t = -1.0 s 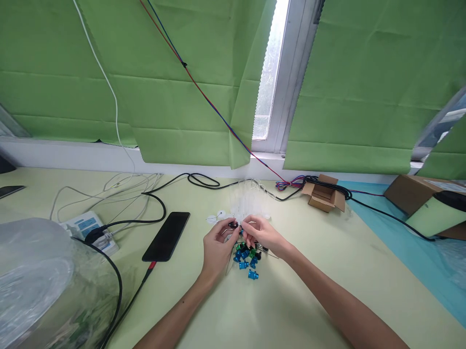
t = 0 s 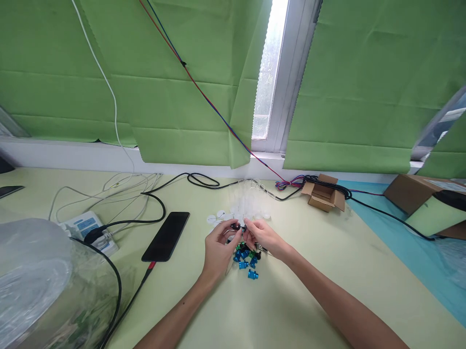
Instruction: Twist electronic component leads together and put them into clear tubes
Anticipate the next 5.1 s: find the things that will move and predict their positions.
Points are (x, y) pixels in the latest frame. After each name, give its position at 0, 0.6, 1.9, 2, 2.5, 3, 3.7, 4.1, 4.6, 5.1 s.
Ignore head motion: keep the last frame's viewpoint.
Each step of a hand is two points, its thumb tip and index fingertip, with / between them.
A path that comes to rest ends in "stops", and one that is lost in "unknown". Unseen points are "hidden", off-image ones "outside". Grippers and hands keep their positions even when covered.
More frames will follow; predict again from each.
right hand: (243, 216)/(247, 241) (239, 224)/(242, 231) (240, 221)/(243, 233) (241, 220)/(244, 236) (242, 219)/(244, 233) (240, 222)/(243, 231) (238, 228)/(241, 227) (241, 222)/(243, 234) stops

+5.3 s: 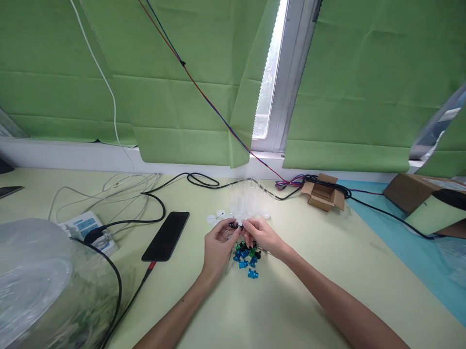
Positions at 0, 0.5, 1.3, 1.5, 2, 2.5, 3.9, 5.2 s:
small black electronic component with wire leads: (235, 226) (234, 225) (249, 233) (249, 235) (247, 233) stops
left hand: (241, 228)/(237, 221) (240, 227)/(235, 220) (247, 232)/(252, 232) (249, 234)/(253, 232) (246, 231)/(248, 227) (244, 229)/(248, 228) stops
right hand: (241, 220)/(243, 235) (240, 225)/(240, 224) (255, 234)/(252, 239) (256, 234)/(253, 242) (253, 237)/(251, 230) stops

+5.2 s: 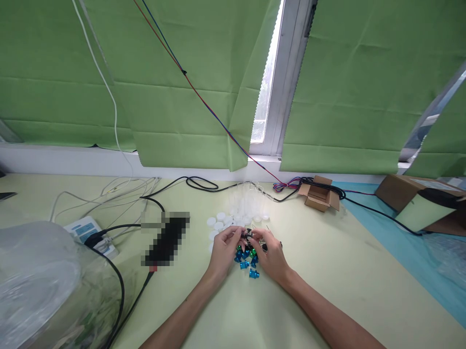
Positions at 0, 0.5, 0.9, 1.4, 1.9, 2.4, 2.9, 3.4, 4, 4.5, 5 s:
right hand: (253, 239)/(251, 234) (256, 236)/(252, 245) (253, 240)/(251, 235) (254, 238)/(251, 241) (251, 241)/(250, 234) (253, 238)/(251, 244) (251, 241)/(250, 235) (253, 239)/(252, 247) (251, 240)/(250, 240) (254, 237)/(253, 249) (251, 239)/(250, 241)

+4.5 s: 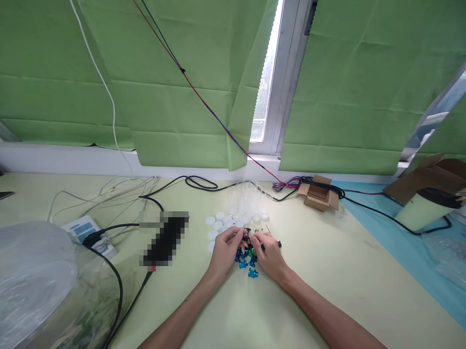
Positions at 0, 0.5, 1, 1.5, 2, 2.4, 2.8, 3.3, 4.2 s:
right hand: (253, 236)/(252, 249) (250, 239)/(248, 241) (251, 238)/(249, 236) (251, 238)/(249, 243) (254, 235)/(253, 249) (250, 239)/(248, 237) (253, 236)/(252, 249) (251, 239)/(249, 238) (250, 239)/(248, 237)

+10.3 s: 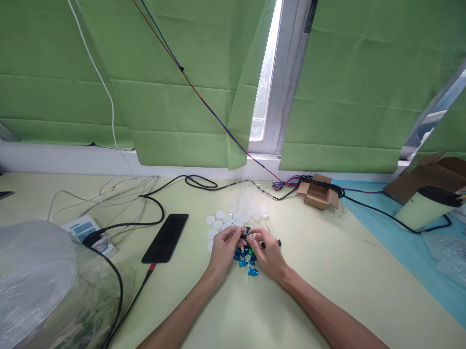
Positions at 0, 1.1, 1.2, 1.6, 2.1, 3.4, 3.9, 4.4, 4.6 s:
left hand: (243, 229)/(246, 232) (244, 229)/(246, 233) (245, 229)/(247, 234) (247, 231)/(249, 236) (246, 229)/(248, 234) (248, 232)/(248, 226) (241, 226)/(236, 219) (246, 232)/(244, 224) (243, 230)/(243, 221)
right hand: (250, 238)/(249, 236) (249, 240)/(249, 237) (249, 240)/(249, 237) (251, 237)/(250, 246) (249, 238)/(249, 241) (249, 239)/(249, 242) (254, 235)/(251, 243) (250, 212)/(247, 220) (246, 210)/(244, 217)

